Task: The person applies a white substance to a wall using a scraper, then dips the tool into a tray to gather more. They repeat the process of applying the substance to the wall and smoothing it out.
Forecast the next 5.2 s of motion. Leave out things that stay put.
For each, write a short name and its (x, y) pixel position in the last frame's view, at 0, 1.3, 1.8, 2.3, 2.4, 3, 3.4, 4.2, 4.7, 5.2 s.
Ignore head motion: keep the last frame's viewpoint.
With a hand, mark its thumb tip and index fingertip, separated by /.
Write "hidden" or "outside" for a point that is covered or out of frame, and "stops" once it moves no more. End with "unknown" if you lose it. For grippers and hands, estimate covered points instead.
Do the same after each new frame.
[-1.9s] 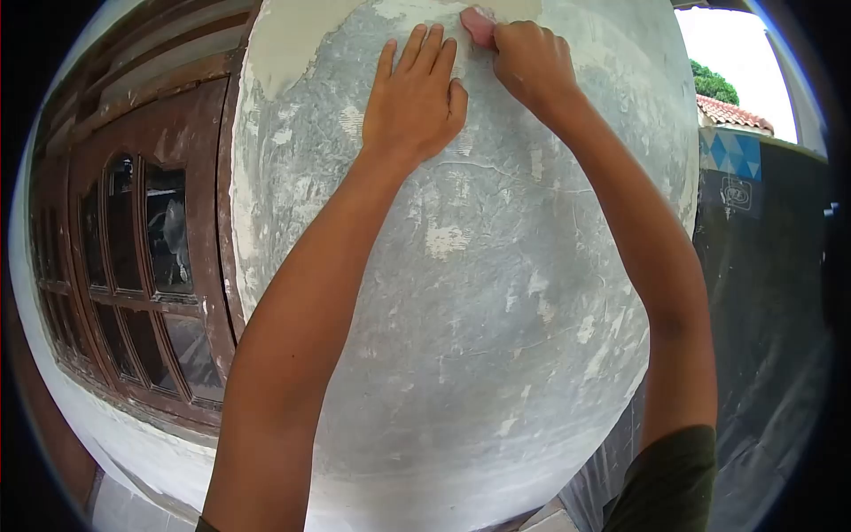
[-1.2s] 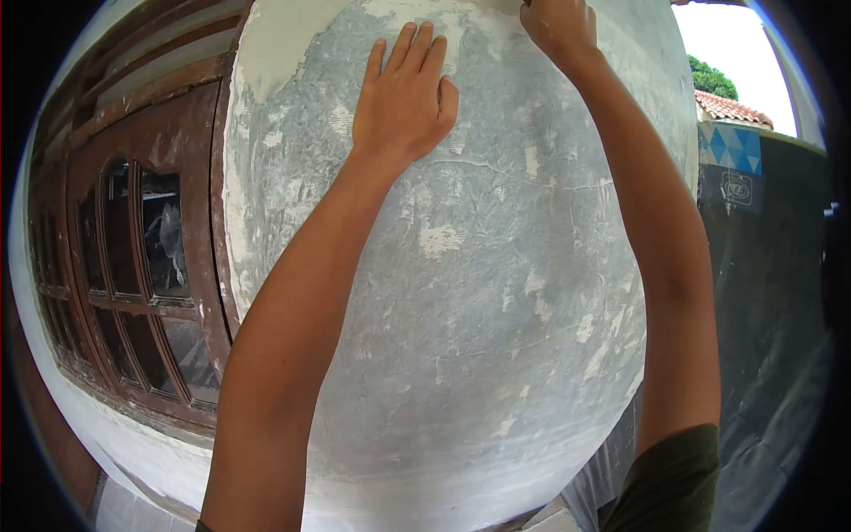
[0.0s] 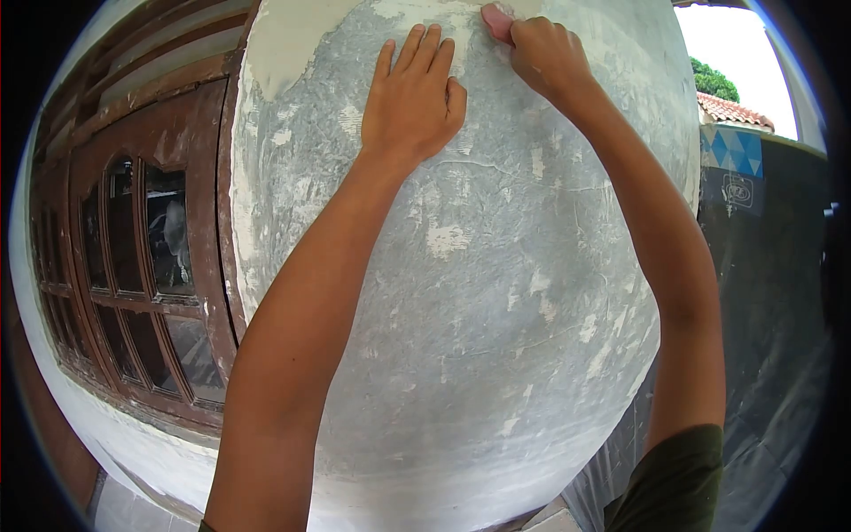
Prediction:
pink plastic scraper: (497, 21) hidden (506, 2) (510, 5) (485, 13) (466, 12) (471, 9) hidden hidden (521, 6)
right hand: (522, 43)/(527, 45) outside (513, 1)/outside (519, 7)/(521, 7) (497, 27)/(497, 23) (490, 17)/(484, 16) (484, 21)/(480, 16) outside outside/(533, 1) (529, 9)/(536, 20)

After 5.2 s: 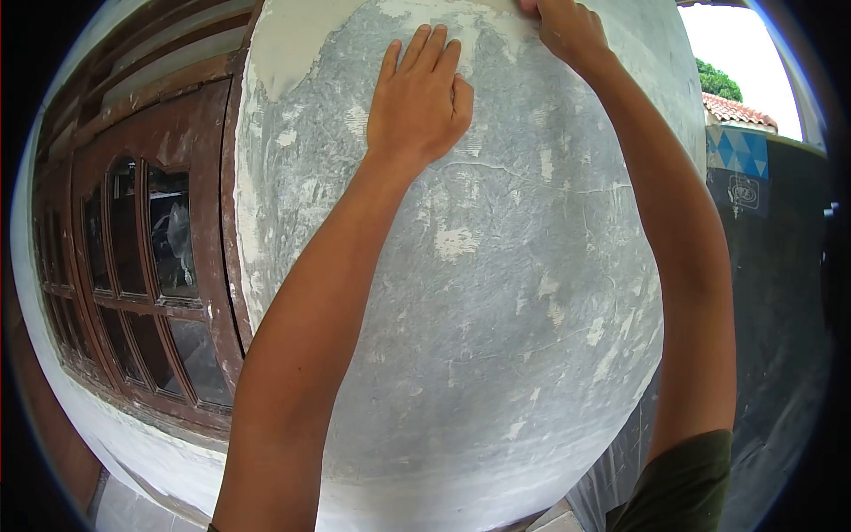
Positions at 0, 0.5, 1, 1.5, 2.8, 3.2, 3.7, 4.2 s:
pink plastic scraper: (528, 5) (518, 5) (497, 6) (470, 8) hidden (493, 0) (507, 7) (497, 6)
right hand: (536, 8)/(544, 20) (532, 7)/(530, 11) (509, 9)/(506, 2) (480, 12)/(480, 10) outside outside/(499, 6) (521, 19)/(518, 24) (519, 18)/(514, 17)

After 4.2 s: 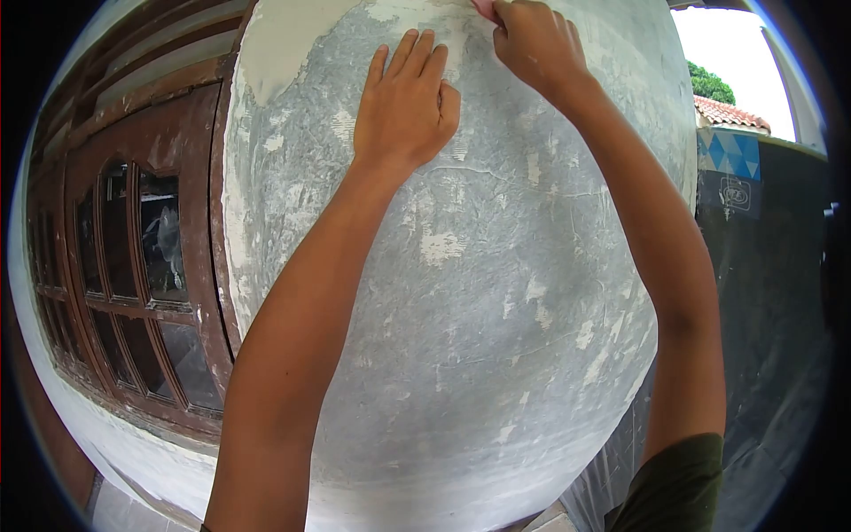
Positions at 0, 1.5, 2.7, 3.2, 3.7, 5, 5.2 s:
pink plastic scraper: (485, 9) (494, 26) (609, 357) (606, 494) outside outside outside
right hand: (506, 21)/(502, 20) (525, 47)/(520, 39) (618, 365)/(607, 353) (610, 499)/(604, 492) outside outside outside

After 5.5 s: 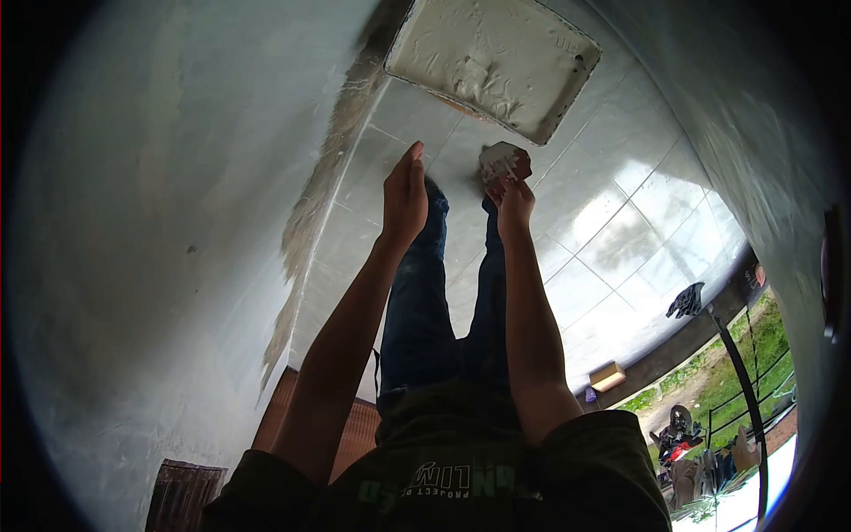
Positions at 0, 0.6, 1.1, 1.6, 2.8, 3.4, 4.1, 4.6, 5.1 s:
pink plastic scraper: (504, 164) (490, 134) (483, 146) (524, 136) (494, 96) (507, 106) (510, 100) (502, 46) outside
left hand: (414, 161)/(419, 144) (410, 170)/(415, 154) (418, 170)/(421, 153) (409, 168)/(412, 151) (409, 170)/(413, 154) (407, 171)/(411, 156) (409, 173)/(412, 156) (371, 151)/(370, 124) (119, 317)/(99, 213)
right hand: (505, 169)/(503, 163) (501, 154)/(500, 135) (492, 168)/(489, 152) (531, 143)/(527, 135) (514, 93)/(510, 90) (528, 105)/(521, 101) (519, 99)/(517, 98) (524, 55)/(508, 42) unknown

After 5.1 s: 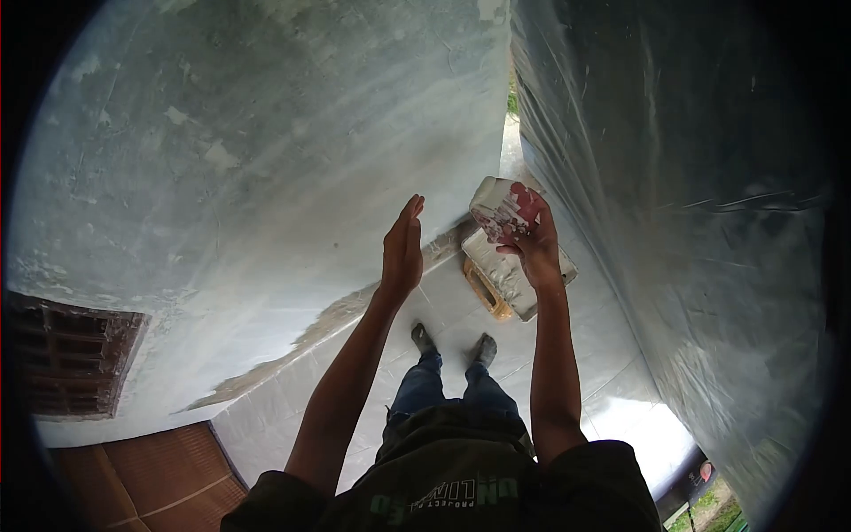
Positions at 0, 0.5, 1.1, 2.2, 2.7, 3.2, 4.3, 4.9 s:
pink plastic scraper: (504, 210) (403, 185) (242, 154) hidden hidden hidden hidden hidden
left hand: (415, 218)/(416, 195) (283, 202)/(281, 157) (116, 221)/(97, 168) unknown
right hand: (505, 229)/(524, 193) (405, 212)/(430, 162) (244, 179)/(269, 118) unknown

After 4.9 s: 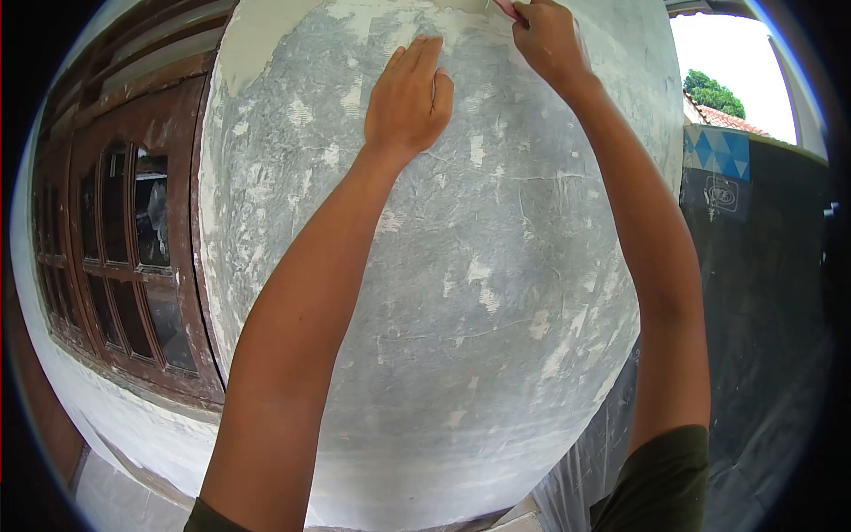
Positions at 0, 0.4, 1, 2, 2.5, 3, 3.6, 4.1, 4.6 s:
pink plastic scraper: (508, 8) (481, 36) (503, 29) (478, 23) (497, 19) (484, 35) (510, 11) (528, 16) (526, 11)
right hand: (517, 13)/(520, 20) (509, 42)/(507, 38) (527, 42)/(524, 42) (504, 37)/(500, 38) (512, 29)/(512, 32) (518, 43)/(514, 41) (516, 12)/(526, 25) (537, 29)/(538, 29) (521, 2)/(534, 18)

